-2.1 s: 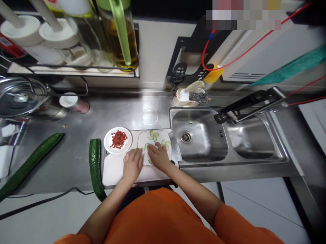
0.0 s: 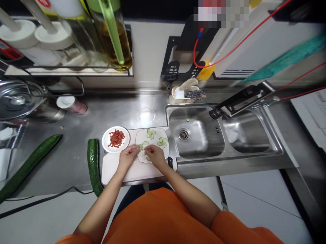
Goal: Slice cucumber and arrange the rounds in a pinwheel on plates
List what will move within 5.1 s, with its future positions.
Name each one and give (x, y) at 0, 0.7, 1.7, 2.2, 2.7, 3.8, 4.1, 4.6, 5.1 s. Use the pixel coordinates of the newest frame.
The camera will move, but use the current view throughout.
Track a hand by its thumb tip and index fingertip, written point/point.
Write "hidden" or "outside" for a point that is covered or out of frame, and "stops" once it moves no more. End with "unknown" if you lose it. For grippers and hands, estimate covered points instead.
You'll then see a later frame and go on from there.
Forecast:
red goji berry: hidden hidden hidden hidden hidden hidden hidden (113, 142) (136, 145)
left hand: (139, 148)/(139, 147) (140, 143)/(141, 143) (140, 142)/(141, 142) (139, 142)/(140, 140) (139, 142)/(140, 140) (115, 142)/(115, 142) (115, 141)/(115, 141) (111, 142)/(113, 143) (133, 147)/(135, 146)
right hand: (147, 151)/(145, 151) (148, 147)/(147, 147) (149, 146)/(148, 146) (147, 146)/(147, 147) (147, 148)/(146, 149) (148, 158)/(147, 160) (148, 159)/(147, 160) (147, 160)/(146, 161) (149, 150)/(147, 151)

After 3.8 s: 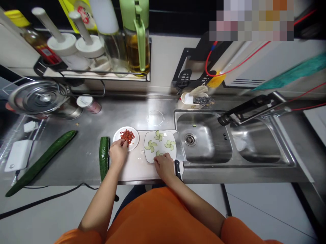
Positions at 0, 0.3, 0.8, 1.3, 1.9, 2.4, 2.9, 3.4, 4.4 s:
red goji berry: hidden hidden (123, 141) (145, 146) (151, 146) stops
left hand: (125, 141)/(125, 141) (125, 140)/(125, 141) (122, 141)/(123, 142) (142, 148)/(144, 146) (149, 148)/(151, 148) (149, 148)/(150, 149) (149, 148)/(149, 149) (140, 148)/(141, 147) (124, 146)/(124, 146)
right hand: (156, 160)/(154, 161) (156, 160)/(154, 161) (155, 161)/(154, 162) (157, 152)/(155, 152) (154, 146)/(152, 147) (154, 145)/(152, 147) (153, 145)/(152, 146) (155, 146)/(153, 147) (155, 149)/(155, 150)

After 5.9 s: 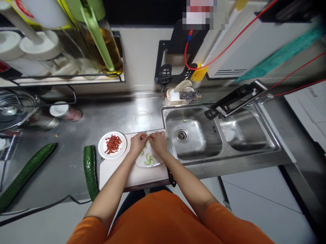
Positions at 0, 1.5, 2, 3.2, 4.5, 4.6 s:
red goji berry: hidden hidden hidden (155, 150) (161, 145) (161, 145)
left hand: (146, 137)/(146, 136) (144, 139)/(145, 136) (110, 155)/(111, 153) (152, 152)/(154, 150) (159, 148)/(161, 147) (159, 147)/(161, 146)
right hand: (150, 137)/(150, 138) (152, 137)/(151, 138) (147, 152)/(146, 153) (160, 152)/(158, 149) (163, 147)/(162, 147) (163, 147)/(162, 147)

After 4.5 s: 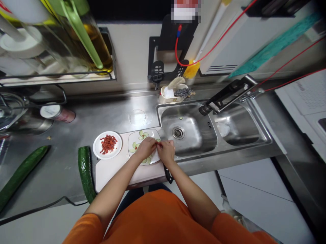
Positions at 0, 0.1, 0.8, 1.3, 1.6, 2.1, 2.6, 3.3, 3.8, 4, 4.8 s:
red goji berry: hidden hidden hidden hidden hidden (105, 149) (141, 158) (146, 158) stops
left hand: (155, 145)/(157, 144) (155, 145)/(157, 144) (153, 145)/(156, 142) (122, 152)/(122, 150) (106, 151)/(105, 149) (106, 151)/(106, 148) (139, 159)/(141, 158) (144, 159)/(145, 158) stops
right hand: (158, 144)/(158, 145) (158, 144)/(158, 145) (158, 144)/(158, 145) (155, 149)/(155, 150) (149, 152)/(149, 153) (150, 153)/(150, 154) (149, 156)/(149, 155) stops

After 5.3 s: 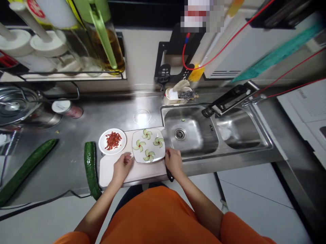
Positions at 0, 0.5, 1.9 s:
left hand: (132, 159)/(130, 155) (139, 157)/(137, 153) (136, 159)/(134, 153)

